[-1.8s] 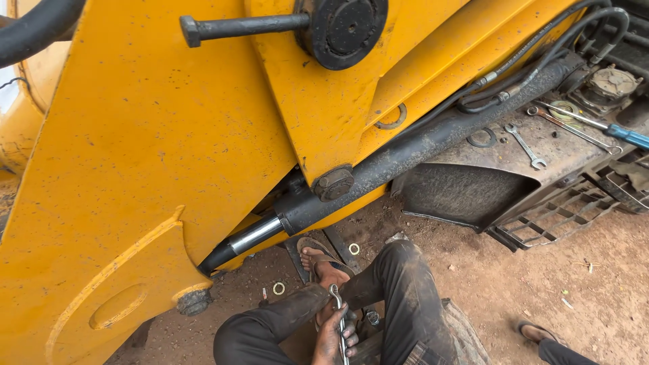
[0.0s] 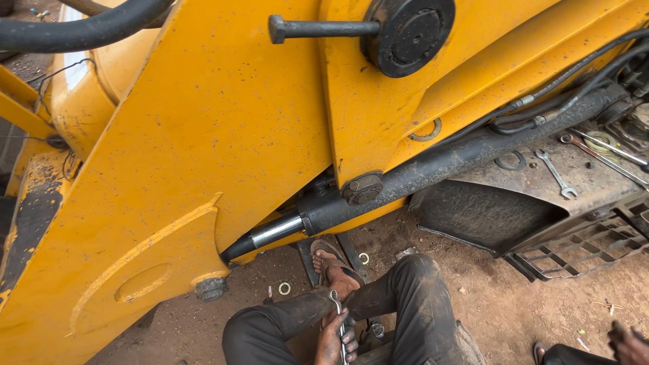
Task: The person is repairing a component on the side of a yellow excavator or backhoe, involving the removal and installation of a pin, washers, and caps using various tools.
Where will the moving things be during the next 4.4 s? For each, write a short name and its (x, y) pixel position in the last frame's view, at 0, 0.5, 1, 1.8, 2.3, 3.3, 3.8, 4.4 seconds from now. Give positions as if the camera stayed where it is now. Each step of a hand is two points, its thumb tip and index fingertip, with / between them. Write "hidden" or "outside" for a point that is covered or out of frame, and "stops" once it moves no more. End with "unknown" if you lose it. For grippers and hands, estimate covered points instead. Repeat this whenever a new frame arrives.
long steel ring spanner: (341, 331) (341, 331) (341, 331) (341, 153) (360, 145) (435, 139) (506, 196) (410, 88)
round metal cap with washer: hidden hidden hidden (346, 177) (356, 158) hidden hidden hidden
left hand: (344, 309)/(349, 322) (337, 307)/(342, 314) (334, 301)/(339, 304) (384, 170)/(367, 153) (369, 171)/(364, 169) unknown

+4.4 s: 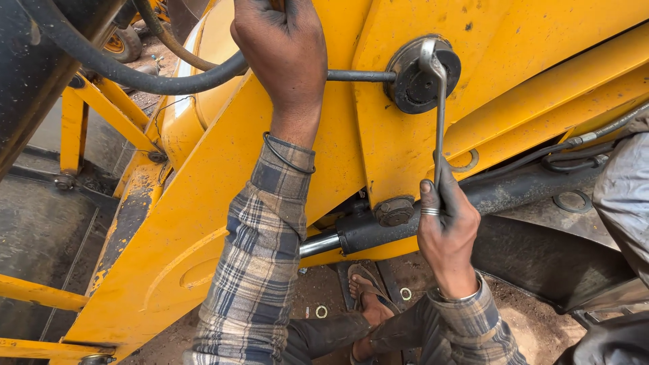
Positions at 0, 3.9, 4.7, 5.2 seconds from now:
short-handled steel sledgehammer: hidden (606, 321) (474, 336) (425, 299)
right hand: (424, 184)/(441, 153) outside/(626, 297) (514, 341)/(502, 325) (427, 330)/(448, 303)

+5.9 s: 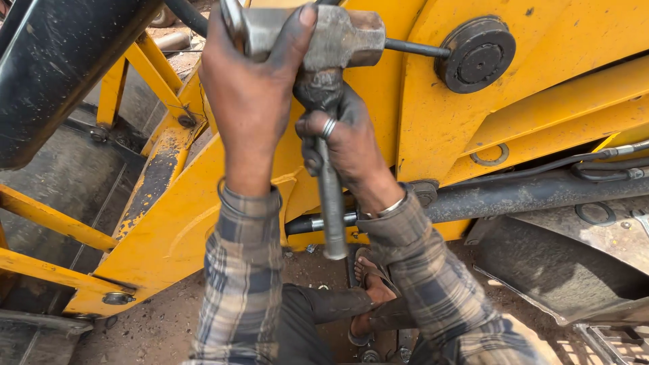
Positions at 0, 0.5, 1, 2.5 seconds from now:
short-handled steel sledgehammer: (316, 43) (338, 46) (342, 62) (420, 221)
round metal cap with washer: (233, 20) (252, 20) (269, 20) (375, 226)
left hand: (285, 19)/(250, 16) (302, 7)/(279, 4) (310, 18)/(294, 21) (398, 224)/(369, 209)
right hand: (296, 127)/(289, 96) (303, 111)/(307, 88) (319, 126)/(324, 101) (440, 243)/(417, 234)

